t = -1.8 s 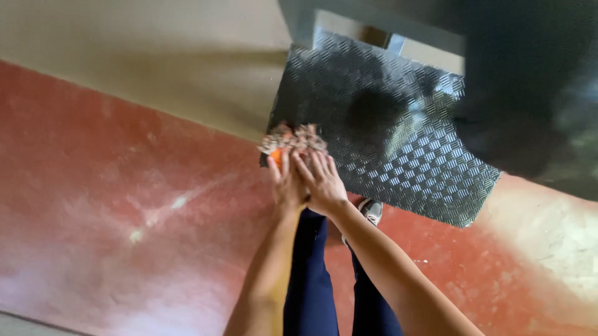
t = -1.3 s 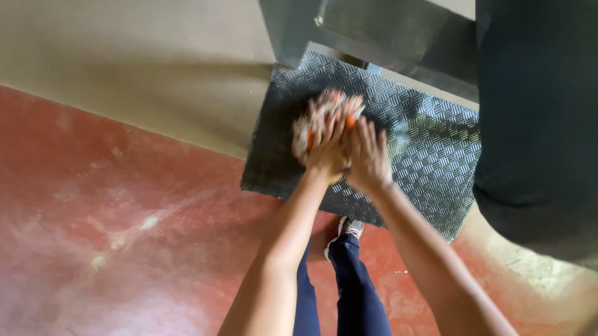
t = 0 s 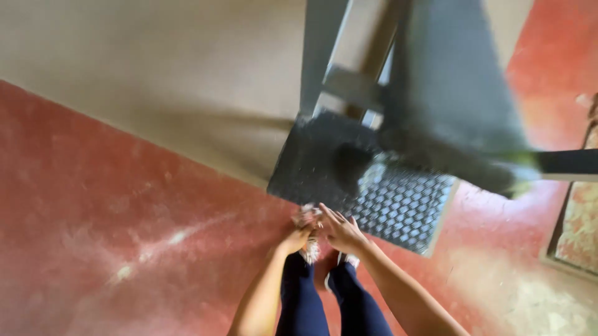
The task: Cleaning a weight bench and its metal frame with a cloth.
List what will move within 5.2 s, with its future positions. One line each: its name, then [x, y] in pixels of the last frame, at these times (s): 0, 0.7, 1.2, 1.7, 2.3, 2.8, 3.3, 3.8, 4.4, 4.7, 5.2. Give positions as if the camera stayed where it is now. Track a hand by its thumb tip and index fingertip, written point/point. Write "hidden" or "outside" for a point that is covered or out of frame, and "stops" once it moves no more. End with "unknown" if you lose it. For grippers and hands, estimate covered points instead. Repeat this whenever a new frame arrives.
orange fringed mop-pad cloth: [308, 228] [451, 161] [383, 107] [350, 94] [338, 108] [355, 105] [478, 131] [477, 129] [514, 149] [514, 150] [454, 131]
left hand: [319, 225]/[316, 217] [483, 189]/[483, 160] [394, 105]/[405, 116] [369, 75]/[368, 83] [355, 118]/[355, 114] [370, 113]/[361, 91] [477, 161]/[487, 124] [463, 195]/[463, 107] [490, 199]/[512, 131] [496, 173]/[535, 139] [423, 156]/[449, 98]
right hand: [328, 237]/[322, 202] [500, 276]/[505, 247] [455, 176]/[468, 138] [409, 115]/[408, 83] [412, 113]/[409, 80] [414, 116]/[418, 77] [569, 126]/[596, 105] [443, 104]/[448, 77] [479, 194]/[512, 118] [468, 198]/[508, 129] [427, 182]/[427, 97]

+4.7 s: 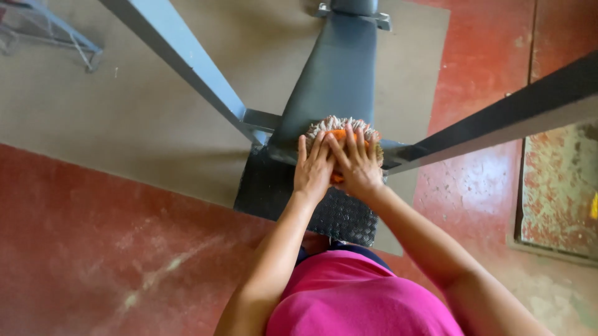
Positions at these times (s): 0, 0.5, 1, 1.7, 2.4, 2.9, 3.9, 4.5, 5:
orange fringed mop-pad cloth: [342, 148] [309, 142] [317, 145] [345, 150] [349, 149] [350, 150] [358, 154] [299, 179] [201, 214]
left hand: [331, 165]/[344, 140] [294, 161]/[295, 122] [300, 145]/[308, 124] [336, 157]/[345, 138] [334, 187]/[350, 129] [339, 189]/[358, 127] [356, 174]/[367, 146] [303, 177]/[306, 170] [214, 234]/[158, 195]
right hand: [337, 186]/[330, 136] [307, 179]/[284, 123] [309, 186]/[306, 119] [339, 175]/[344, 134] [347, 188]/[350, 121] [343, 182]/[352, 122] [363, 169]/[374, 166] [297, 206]/[294, 173] [254, 233]/[256, 217]

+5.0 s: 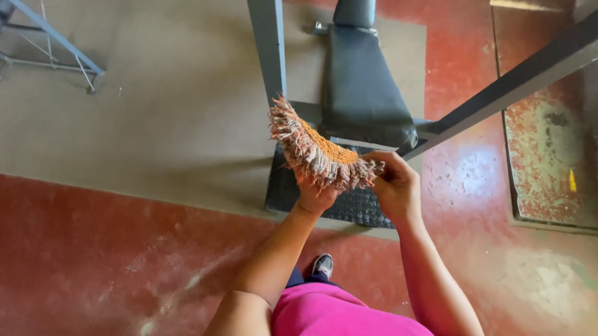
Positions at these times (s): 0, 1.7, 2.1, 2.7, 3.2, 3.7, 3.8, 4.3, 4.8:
orange fringed mop-pad cloth: [320, 155] [272, 28] [262, 56] outside [263, 17] outside outside outside outside
left hand: [341, 165]/[300, 130] outside [241, 25]/[265, 3] outside outside outside outside outside outside
right hand: [359, 174]/[364, 156] [310, 43]/[305, 23] [269, 70]/[289, 62] outside outside outside outside outside outside

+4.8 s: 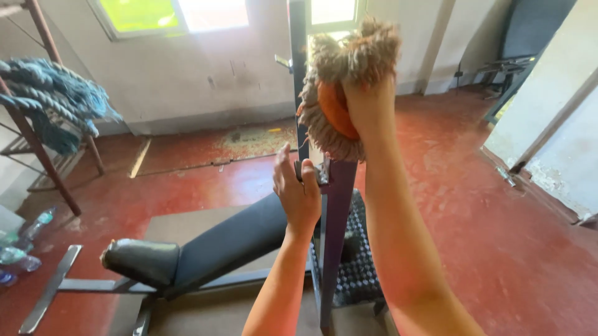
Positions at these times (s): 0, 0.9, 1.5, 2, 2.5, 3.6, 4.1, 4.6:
orange fringed mop-pad cloth: [344, 91] [344, 220] [346, 213] [334, 258] [341, 237] [338, 271] [347, 299] [312, 252]
left hand: [308, 163]/[291, 145] [311, 158]/[314, 140] [304, 171]/[320, 150] [302, 171]/[321, 150] [303, 173]/[319, 151] [304, 204]/[279, 186] [338, 297]/[350, 293] [326, 246]/[310, 243]
right hand: [358, 77]/[366, 55] [311, 217]/[341, 195] [335, 207]/[348, 183] [321, 254]/[324, 234] [318, 225]/[334, 205] [331, 263]/[348, 250] [349, 291]/[339, 278] [368, 229]/[363, 212]

